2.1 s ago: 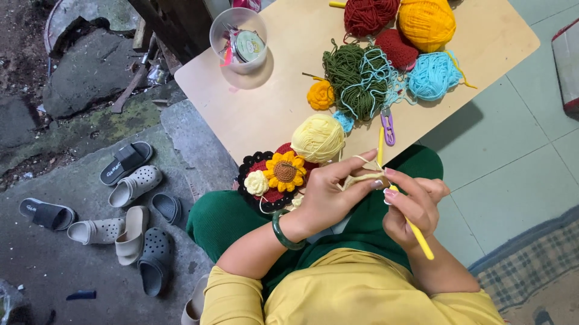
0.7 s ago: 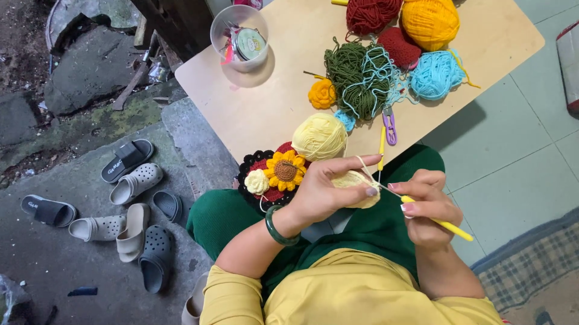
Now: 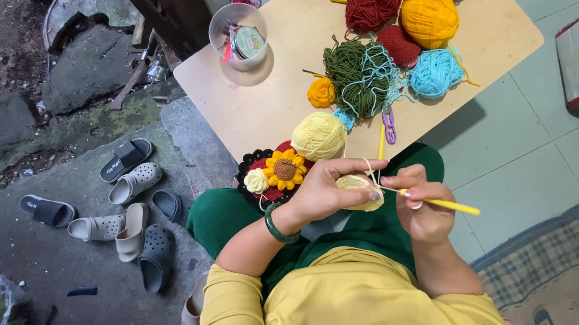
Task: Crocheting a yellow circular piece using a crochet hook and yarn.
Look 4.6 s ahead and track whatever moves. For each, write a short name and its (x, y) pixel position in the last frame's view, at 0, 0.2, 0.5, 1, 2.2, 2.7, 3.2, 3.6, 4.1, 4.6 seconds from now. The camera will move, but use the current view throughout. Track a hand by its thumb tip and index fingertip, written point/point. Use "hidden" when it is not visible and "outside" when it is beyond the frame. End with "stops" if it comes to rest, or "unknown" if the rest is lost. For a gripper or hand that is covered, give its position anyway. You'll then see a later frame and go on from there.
yellow-handled crochet hook: (428, 200) (436, 193) (443, 183) (431, 203) (412, 207) (426, 204) (424, 203) (440, 198) (436, 188) (436, 189)
pale yellow crocheted circle: (361, 192) (361, 192) (361, 195) (360, 181) (366, 178) (363, 184) (364, 186) (359, 191) (359, 188) (365, 187)
left hand: (379, 197)/(383, 160) (379, 194)/(385, 162) (375, 195)/(385, 176) (371, 181)/(376, 160) (379, 178)/(381, 149) (379, 186)/(378, 145) (379, 188)/(378, 151) (376, 195)/(386, 160) (375, 191)/(385, 162) (376, 184)/(383, 164)
right hand: (415, 202)/(405, 201) (422, 194)/(413, 196) (429, 186)/(422, 186) (402, 192)/(397, 191) (396, 197)/(384, 196) (408, 197)/(397, 203) (406, 195)/(399, 200) (422, 198)/(416, 200) (426, 191)/(421, 190) (423, 188)/(416, 191)

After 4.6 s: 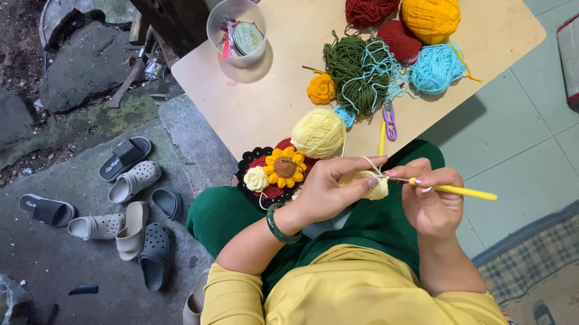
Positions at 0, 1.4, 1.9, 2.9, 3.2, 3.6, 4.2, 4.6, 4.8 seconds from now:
yellow-handled crochet hook: (437, 187) (413, 215) (437, 213) (416, 214) (431, 204) (441, 199) (430, 191) (441, 182) (449, 184)
left hand: (376, 182)/(383, 162) (382, 180)/(383, 149) (378, 186)/(383, 151) (389, 198)/(387, 152) (379, 192)/(379, 147) (380, 199)/(391, 155) (382, 186)/(385, 153) (374, 180)/(385, 152) (374, 181)/(387, 156)
right hand: (423, 186)/(417, 190) (396, 196)/(389, 196) (421, 209)/(410, 208) (402, 209)/(392, 213) (414, 199)/(411, 208) (426, 200)/(423, 205) (414, 187)/(407, 189) (430, 180)/(422, 183) (431, 184)/(425, 186)

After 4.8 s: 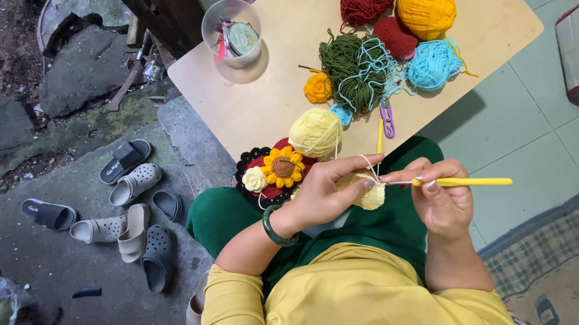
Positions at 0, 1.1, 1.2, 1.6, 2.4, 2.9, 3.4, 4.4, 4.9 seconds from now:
yellow-handled crochet hook: (446, 182) (420, 207) (422, 206) (410, 214) (440, 191) (399, 213) (429, 203) (442, 188) (449, 194)
pale yellow crocheted circle: (363, 190) (363, 177) (362, 177) (364, 177) (363, 182) (367, 185) (356, 185) (364, 188) (361, 189)
left hand: (370, 181)/(383, 155) (366, 169)/(372, 155) (364, 169)/(371, 153) (372, 170)/(375, 149) (370, 173)/(379, 153) (386, 188)/(385, 155) (374, 187)/(373, 144) (372, 184)/(381, 154) (369, 183)/(380, 160)
right hand: (428, 182)/(421, 184) (397, 194)/(394, 193) (400, 193)/(395, 192) (389, 195)/(386, 192) (430, 189)/(420, 191) (390, 202)/(376, 205) (414, 195)/(406, 208) (430, 189)/(423, 192) (428, 193)/(421, 194)

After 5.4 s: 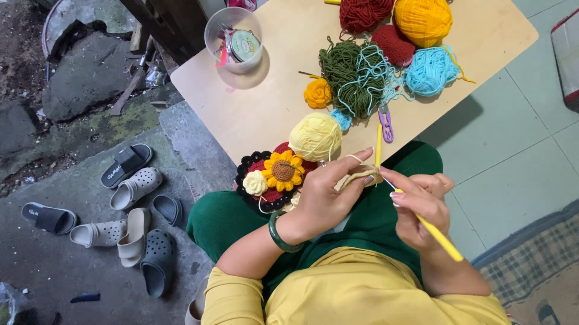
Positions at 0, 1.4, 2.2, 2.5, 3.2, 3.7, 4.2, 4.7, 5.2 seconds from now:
yellow-handled crochet hook: (419, 217) (397, 212) (437, 196) (421, 198) (444, 190) (429, 209) (420, 208) (440, 187) (401, 211)
pale yellow crocheted circle: (359, 178) (365, 187) (355, 192) (364, 193) (362, 192) (360, 185) (372, 195) (365, 187) (367, 196)
left hand: (370, 178)/(372, 151) (384, 192)/(381, 150) (373, 199)/(380, 159) (377, 192)/(378, 149) (370, 187)/(380, 156) (368, 179)/(377, 150) (380, 191)/(381, 151) (373, 182)/(375, 142) (386, 196)/(382, 152)
right hand: (395, 203)/(392, 201) (387, 217)/(372, 212) (427, 198)/(421, 202) (407, 200)/(401, 200) (429, 190)/(419, 193) (403, 198)/(395, 200) (407, 210)/(396, 208) (433, 187)/(425, 191) (385, 210)/(380, 214)

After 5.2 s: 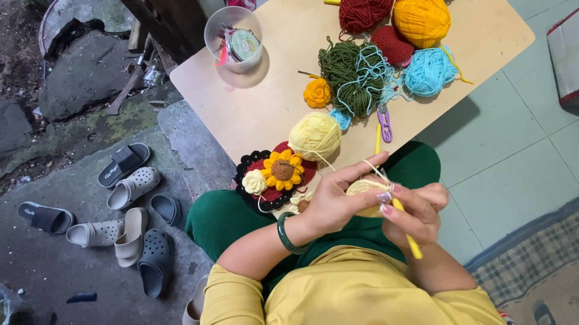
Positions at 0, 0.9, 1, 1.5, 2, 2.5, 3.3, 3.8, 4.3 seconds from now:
yellow-handled crochet hook: (401, 211) (429, 190) (425, 194) (442, 194) (435, 210) (407, 217) (426, 201) (422, 212) (439, 201)
left hand: (386, 196)/(383, 152) (377, 198)/(382, 158) (375, 192)/(378, 154) (370, 189)/(382, 157) (367, 183)/(379, 157) (384, 190)/(382, 153) (373, 184)/(380, 149) (384, 197)/(380, 155) (373, 205)/(378, 167)
right hand: (386, 210)/(380, 214) (423, 193)/(421, 195) (417, 195)/(412, 197) (428, 192)/(421, 198) (407, 201)/(399, 201) (394, 198)/(386, 204) (415, 200)/(404, 202) (412, 212)/(397, 212) (429, 203)/(423, 206)

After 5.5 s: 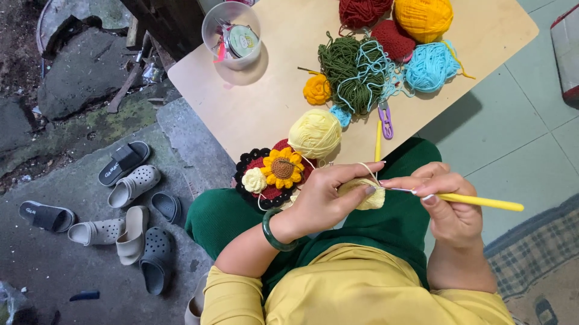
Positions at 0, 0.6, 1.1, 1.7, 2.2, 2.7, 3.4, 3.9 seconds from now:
yellow-handled crochet hook: (450, 197) (412, 214) (444, 192) (435, 188) (402, 212) (438, 194) (437, 207) (431, 164)
pale yellow crocheted circle: (363, 193) (373, 190) (365, 186) (365, 187) (366, 191) (357, 189) (355, 188) (375, 191)
left hand: (371, 188)/(380, 165) (380, 187)/(381, 151) (371, 183)/(379, 166) (378, 183)/(383, 160) (383, 192)/(380, 156) (375, 191)/(380, 158) (372, 188)/(381, 158) (384, 187)/(386, 173)
right hand: (427, 195)/(419, 197) (393, 200)/(388, 205) (429, 190)/(419, 194) (428, 188)/(422, 190) (388, 209)/(381, 213) (425, 196)/(420, 192) (419, 198)/(414, 205) (418, 166)/(418, 154)

